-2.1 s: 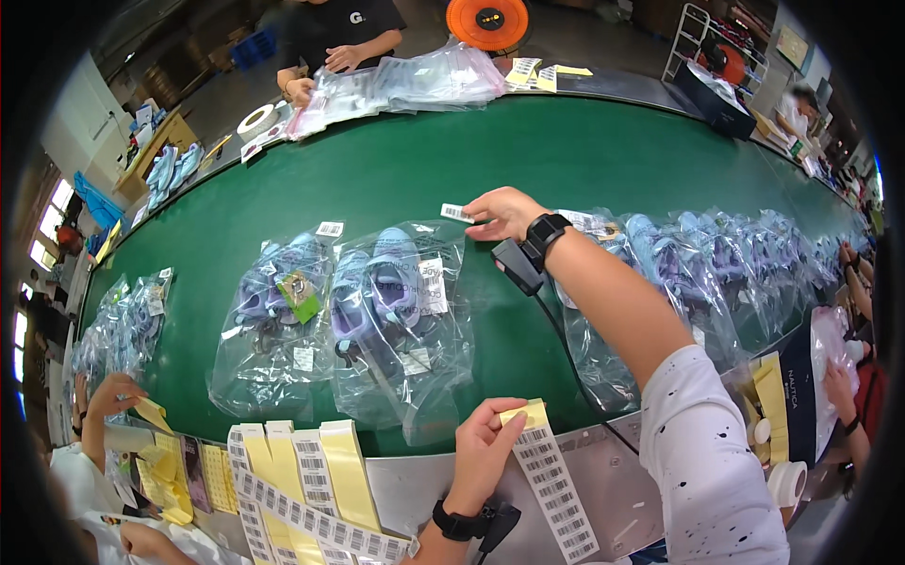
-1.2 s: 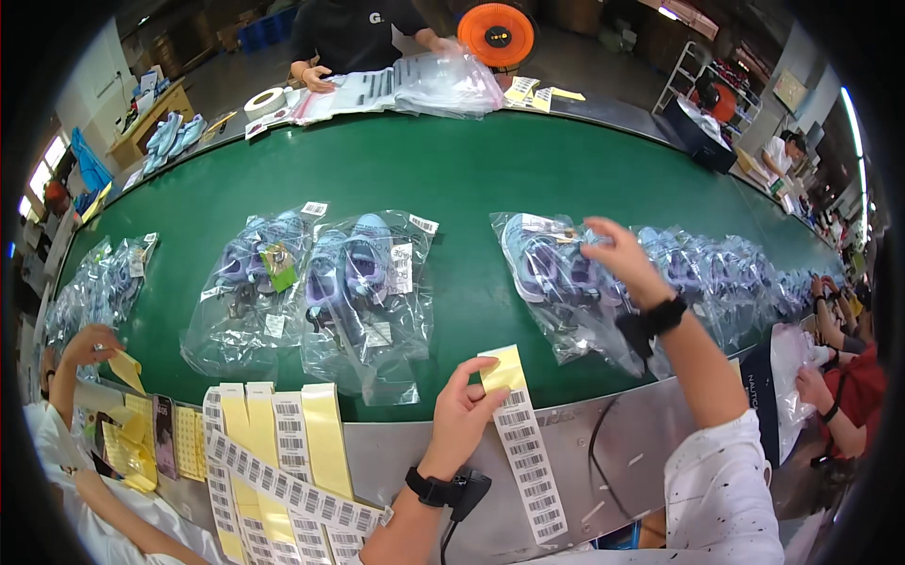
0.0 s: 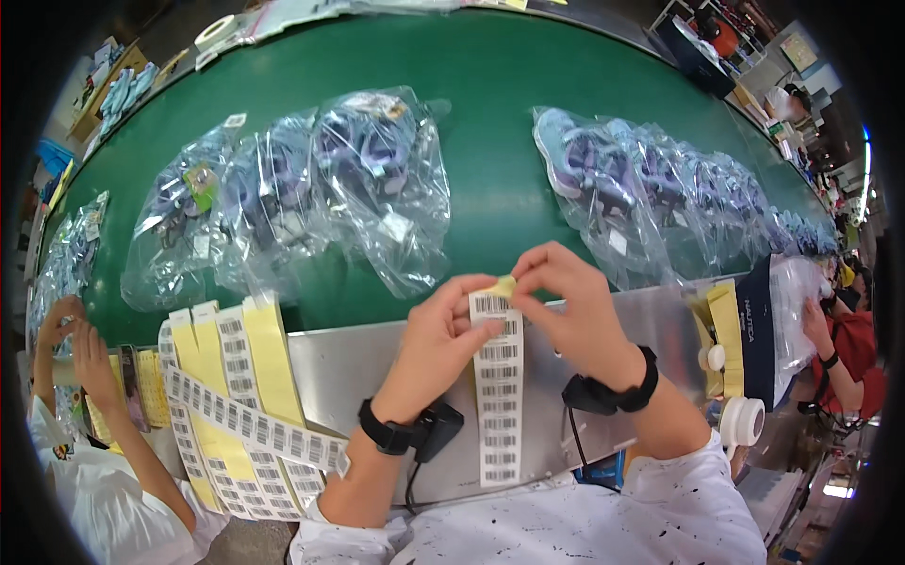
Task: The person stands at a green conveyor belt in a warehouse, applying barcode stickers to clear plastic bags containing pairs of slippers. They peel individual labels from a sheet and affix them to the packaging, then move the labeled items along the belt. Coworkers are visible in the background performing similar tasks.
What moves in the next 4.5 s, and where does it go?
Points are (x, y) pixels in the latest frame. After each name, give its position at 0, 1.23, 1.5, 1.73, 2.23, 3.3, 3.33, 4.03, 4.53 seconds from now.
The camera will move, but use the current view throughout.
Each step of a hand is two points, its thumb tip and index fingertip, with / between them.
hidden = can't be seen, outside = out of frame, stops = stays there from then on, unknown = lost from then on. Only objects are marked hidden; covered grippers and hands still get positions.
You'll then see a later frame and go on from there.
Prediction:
barcode label strip with yellow backing: (498, 384) (507, 366) (508, 367) (512, 369) (513, 365) (555, 360) (552, 367) (541, 370) (550, 369)
bagged pair of blue slippers: (375, 177) (375, 177) (352, 161) (345, 167) (342, 142) stops
bagged pair of blue slippers: (587, 184) (587, 184) (587, 184) (587, 184) (571, 178) (462, 168) (462, 168) (431, 185) (427, 177)
white barcode sticker: (491, 304) (437, 108) (419, 115) (418, 119) (425, 100) hidden hidden hidden hidden
white barcode sticker: hidden hidden hidden hidden hidden (544, 279) (557, 254) (556, 101) (514, 134)
left hand: (498, 326)/(496, 283) (487, 301)/(483, 275) (487, 303)/(484, 276) (491, 305)/(488, 274) (485, 292)/(481, 263) (517, 311)/(507, 266) (513, 312)/(502, 267) (525, 298)/(524, 275) (535, 297)/(533, 274)
right hand: (522, 300)/(526, 295) (447, 110)/(445, 115) (430, 116)/(428, 119) (431, 126)/(436, 115) (583, 176)/(588, 136) (585, 257)/(583, 250) (593, 244)/(591, 237) (544, 140)/(555, 120) (524, 140)/(527, 138)

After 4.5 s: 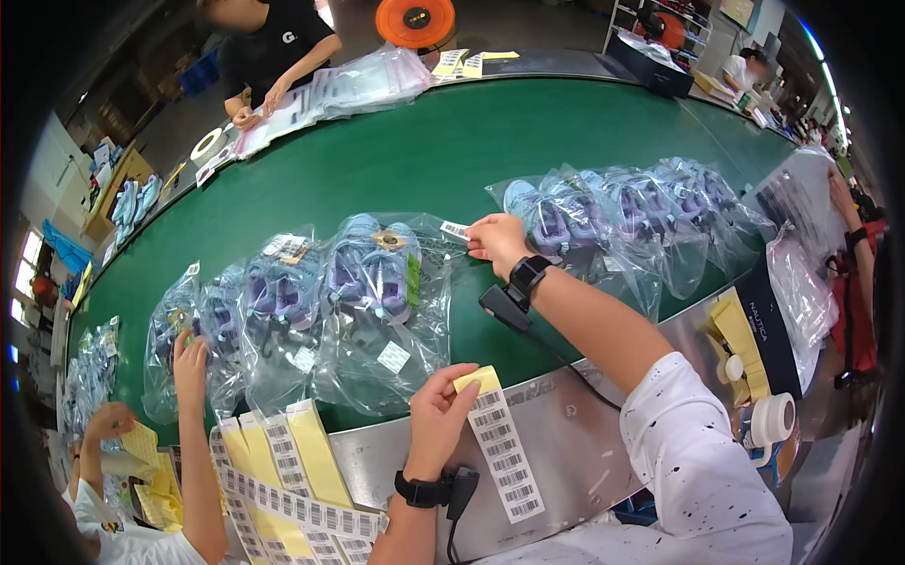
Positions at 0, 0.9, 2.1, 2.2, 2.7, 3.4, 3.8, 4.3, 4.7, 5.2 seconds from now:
barcode label strip with yellow backing: (501, 446) (505, 432) (510, 420) (529, 423) (508, 433) (524, 429) (552, 425) (556, 425) (561, 426) (566, 398)
bagged pair of blue slippers: (379, 297) (312, 315) stops
bagged pair of blue slippers: (544, 226) (450, 268) (415, 284) (415, 284) (426, 278) (419, 278) (398, 281) stops
white barcode sticker: hidden hidden (497, 287) (498, 180) (480, 179) (455, 206) (433, 198) stops
left hand: (477, 388)/(475, 367) (471, 387)/(468, 363) (490, 396)/(467, 357) (499, 390)/(488, 355) (484, 386)/(486, 364) (502, 384)/(499, 361) (545, 396)/(529, 352) (538, 388)/(532, 363) (547, 373)/(547, 358) (562, 360)/(558, 348)
right hand: (465, 232)/(468, 229) (457, 265)/(456, 217) (519, 276)/(526, 275) (514, 181)/(514, 175) (481, 223)/(486, 191) (460, 203)/(465, 199) (608, 181)/(605, 156) (540, 301)/(534, 269) (577, 365)/(574, 352) (578, 359)/(572, 353)

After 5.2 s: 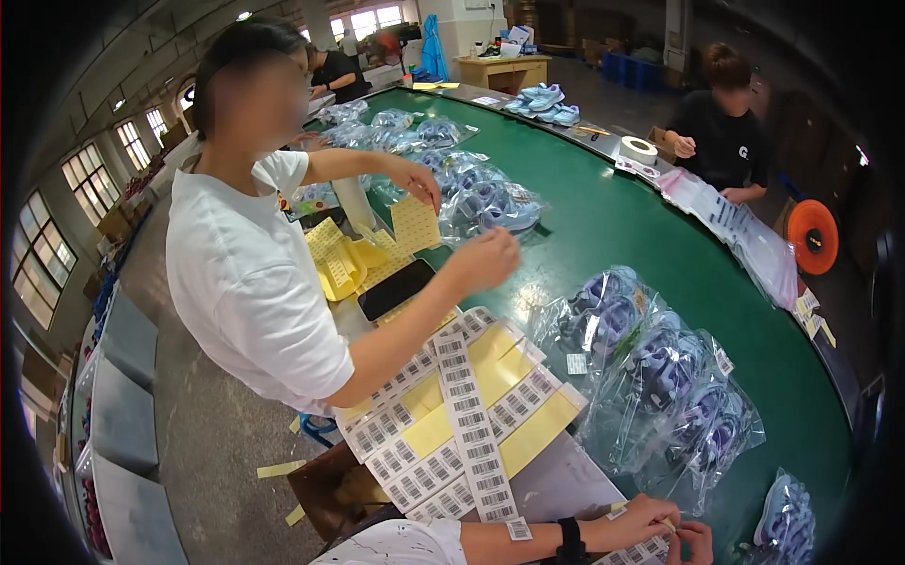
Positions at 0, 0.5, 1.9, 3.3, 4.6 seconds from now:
bagged pair of blue slippers: (785, 523) (785, 523) (763, 511) (737, 443) (737, 443)
white barcode sticker: hidden (710, 505) (758, 391) stops
white barcode sticker: hidden hidden hidden (700, 510) (700, 528)
left hand: (669, 527)/(675, 519) (645, 534)/(663, 509) (658, 533)/(676, 505) (662, 511)/(671, 500) (657, 528)/(667, 513)
right hand: (675, 536)/(679, 529) (670, 533)/(678, 530) (791, 500)/(803, 490) (680, 523)/(688, 517) (681, 536)/(690, 532)

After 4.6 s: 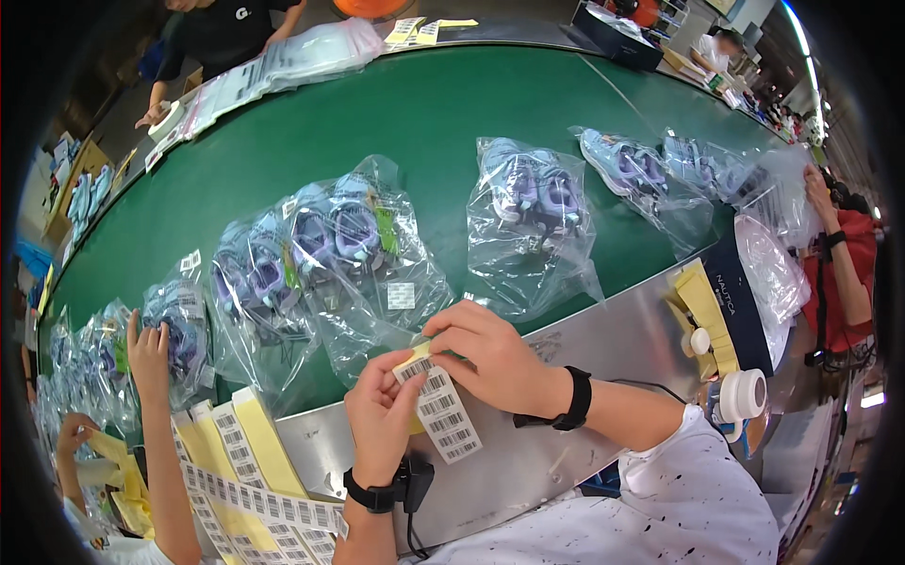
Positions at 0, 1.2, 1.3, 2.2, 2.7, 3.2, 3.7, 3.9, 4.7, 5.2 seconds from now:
barcode label strip with yellow backing: (438, 405) (455, 398) (453, 395) (457, 396) (452, 388) (424, 385) (448, 406) (450, 408) (462, 385) (476, 380)
bagged pair of blue slippers: (361, 254) (361, 254) (361, 254) (310, 258) (267, 287) stops
bagged pair of blue slippers: (530, 212) (530, 212) (530, 212) (530, 212) (507, 188) (380, 238) (380, 238) (380, 238) (380, 238) (365, 241)
white barcode sticker: (414, 369) (408, 139) (393, 140) (340, 167) (298, 193) stops
white barcode sticker: hidden hidden hidden hidden hidden hidden (442, 380) (443, 377) (421, 169) (443, 120)
left hand: (419, 378)/(409, 355) (434, 369)/(423, 344) (433, 370)/(422, 345) (440, 377)/(430, 348) (436, 366)/(427, 339) (414, 375)/(405, 353) (431, 380)/(425, 364) (432, 377)/(427, 363) (446, 379)/(419, 344) (458, 374)/(432, 345)
right hand: (443, 362)/(442, 351) (437, 154)/(438, 155) (421, 156)/(421, 156) (353, 176)/(356, 174) (518, 164)/(520, 142) (432, 319)/(423, 294) (464, 368)/(459, 360) (460, 368)/(458, 359) (456, 195)/(463, 171) (433, 170)/(448, 134)

